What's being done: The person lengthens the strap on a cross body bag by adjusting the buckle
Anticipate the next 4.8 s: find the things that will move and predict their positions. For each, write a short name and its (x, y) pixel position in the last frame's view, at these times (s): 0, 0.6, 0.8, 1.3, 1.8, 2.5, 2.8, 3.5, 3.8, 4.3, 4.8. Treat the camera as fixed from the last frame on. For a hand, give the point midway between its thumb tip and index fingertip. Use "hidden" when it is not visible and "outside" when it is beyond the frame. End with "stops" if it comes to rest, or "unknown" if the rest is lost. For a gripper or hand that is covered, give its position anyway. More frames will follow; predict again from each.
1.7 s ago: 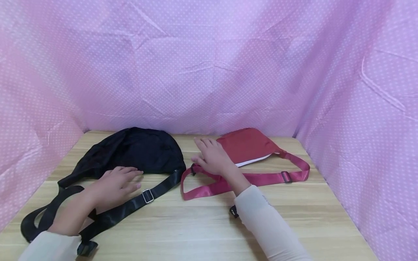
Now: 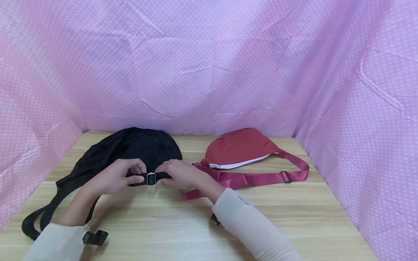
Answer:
left hand: (140, 179) (151, 155) (155, 147) (164, 132) (172, 132) (179, 141) (178, 141) (175, 142) (174, 142) (176, 142) (177, 144)
right hand: (153, 182) (161, 158) (165, 149) (175, 134) (180, 137) (184, 136) stops

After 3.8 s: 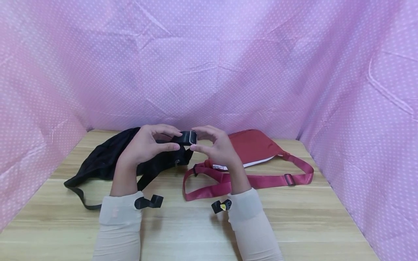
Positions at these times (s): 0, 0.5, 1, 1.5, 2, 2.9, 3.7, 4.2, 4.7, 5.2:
left hand: (177, 141) (180, 141) (181, 143) (182, 140) (182, 140) (182, 140) (184, 141) (187, 142) (184, 138) (184, 137)
right hand: (188, 140) (190, 138) (189, 139) (186, 138) (190, 133) (189, 137) (191, 135) (196, 130) (195, 131) (193, 133)

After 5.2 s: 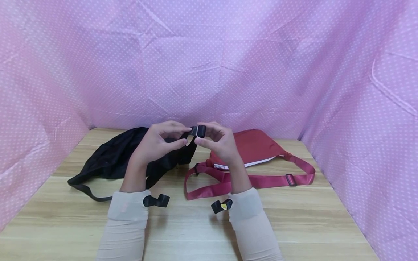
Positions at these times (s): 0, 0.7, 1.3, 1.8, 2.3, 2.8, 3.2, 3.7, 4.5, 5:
left hand: (186, 137) (192, 139) (187, 138) (179, 136) (184, 139) (184, 138) (191, 134) (195, 138) (195, 135) (197, 139)
right hand: (195, 133) (197, 129) (202, 127) (198, 132) (197, 135) (194, 137) (199, 130) (201, 130) stops

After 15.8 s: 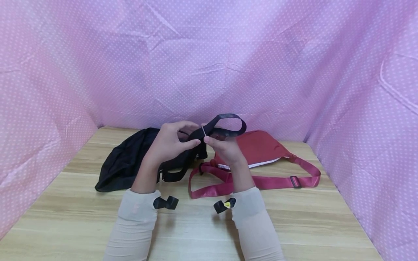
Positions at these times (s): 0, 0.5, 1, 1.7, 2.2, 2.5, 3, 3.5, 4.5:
left hand: (197, 135) (198, 135) (199, 136) (198, 132) (192, 128) (191, 126) (186, 122) (185, 120) (188, 123)
right hand: (202, 132) (203, 135) (203, 133) (204, 131) (198, 135) (196, 135) (193, 136) (192, 140) (195, 141)

